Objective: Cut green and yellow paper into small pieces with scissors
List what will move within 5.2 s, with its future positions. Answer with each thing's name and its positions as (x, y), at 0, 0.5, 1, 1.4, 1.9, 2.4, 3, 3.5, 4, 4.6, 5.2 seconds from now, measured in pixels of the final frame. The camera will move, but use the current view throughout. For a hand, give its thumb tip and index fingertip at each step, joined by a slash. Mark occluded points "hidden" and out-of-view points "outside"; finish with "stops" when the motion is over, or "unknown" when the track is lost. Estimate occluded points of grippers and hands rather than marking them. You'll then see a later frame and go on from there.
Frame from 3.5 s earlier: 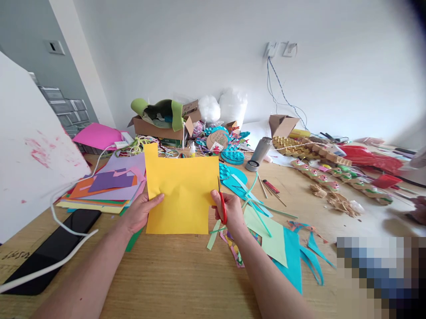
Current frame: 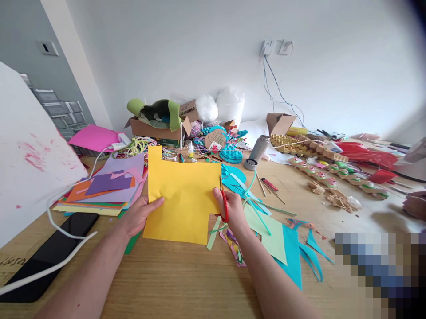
left hand: (166, 200)/(169, 188) (166, 199)/(168, 187) (165, 199)/(171, 192) (168, 199)/(173, 194) (168, 200)/(173, 196) stops
right hand: (210, 190)/(212, 205) (209, 191)/(215, 206) (210, 189)/(219, 206) stops

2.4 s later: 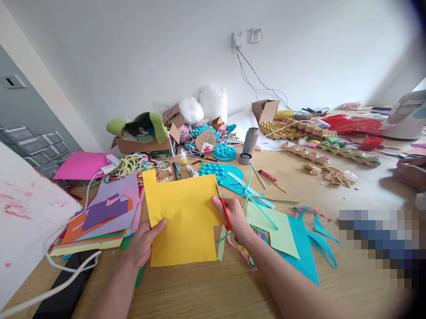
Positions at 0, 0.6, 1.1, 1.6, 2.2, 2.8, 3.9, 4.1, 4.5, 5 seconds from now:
right hand: (208, 199)/(223, 214) (209, 199)/(222, 214) (211, 197)/(222, 214) (211, 196)/(222, 213) (212, 195)/(219, 214) (211, 197)/(221, 212) (213, 194)/(222, 213) (212, 195)/(221, 213) (213, 194)/(218, 212) (217, 191)/(219, 218)

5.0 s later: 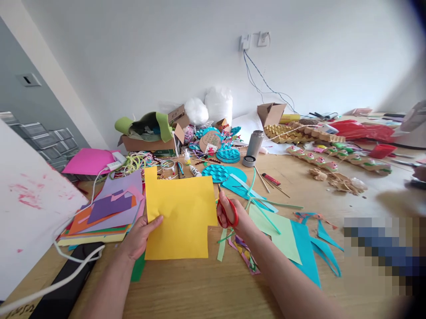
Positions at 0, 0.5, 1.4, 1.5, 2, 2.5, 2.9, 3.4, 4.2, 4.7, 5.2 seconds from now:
yellow paper sheet: (179, 216) (173, 208) (167, 201) (168, 201) (171, 202) stops
red-handled scissors: (225, 207) (221, 209) (214, 216) (215, 217) (216, 215) stops
left hand: (165, 217)/(169, 207) (158, 214)/(164, 207) (156, 214)/(158, 204) (157, 214)/(160, 203) (160, 215)/(163, 202) stops
right hand: (220, 191)/(220, 218) (217, 193)/(212, 217) (200, 211)/(211, 226) (200, 211)/(211, 226) (200, 210)/(212, 224) (200, 211)/(213, 227) (200, 210)/(214, 227) (201, 208)/(213, 225) stops

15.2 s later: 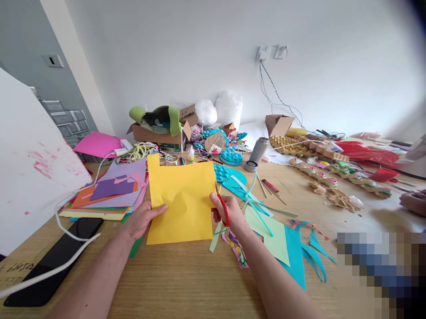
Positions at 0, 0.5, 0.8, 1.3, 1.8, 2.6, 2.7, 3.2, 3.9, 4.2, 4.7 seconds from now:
yellow paper sheet: (181, 201) (181, 201) (181, 202) (182, 202) (182, 202) (182, 204) (182, 204) (183, 206) (183, 208) stops

